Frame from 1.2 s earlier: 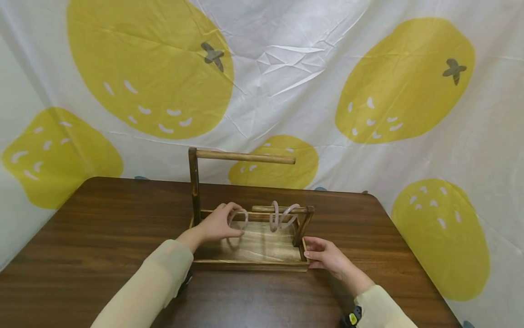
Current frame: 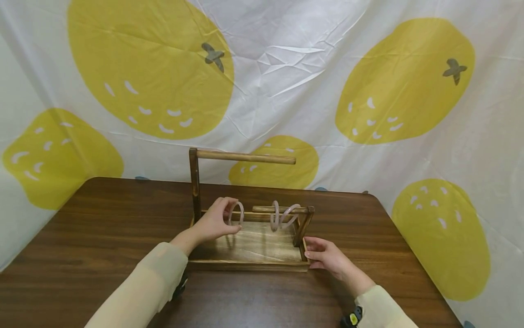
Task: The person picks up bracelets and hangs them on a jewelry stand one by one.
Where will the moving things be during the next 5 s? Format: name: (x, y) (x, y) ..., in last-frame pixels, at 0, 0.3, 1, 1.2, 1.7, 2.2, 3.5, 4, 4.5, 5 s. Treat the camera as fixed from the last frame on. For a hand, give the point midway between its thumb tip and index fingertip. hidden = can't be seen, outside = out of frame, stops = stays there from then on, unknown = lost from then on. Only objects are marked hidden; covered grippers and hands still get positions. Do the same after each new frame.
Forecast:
pale pink bangle bracelet: (236, 214) (235, 212) (237, 210) (238, 209) (240, 207) (247, 208) (264, 207) (266, 208) stops
left hand: (244, 212) (244, 210) (245, 207) (246, 207) (247, 204) (254, 204) (269, 203) (270, 203) stops

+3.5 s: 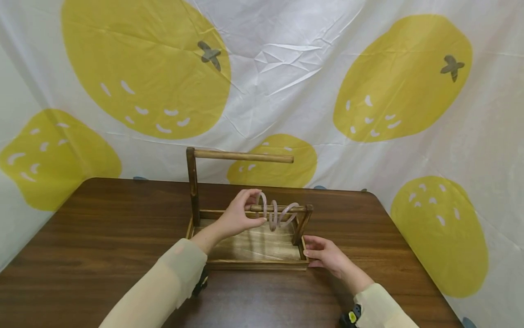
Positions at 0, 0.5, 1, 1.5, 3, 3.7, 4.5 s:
left hand: (267, 202) (269, 202) (270, 203) (271, 205) (263, 208) (249, 210) (236, 212)

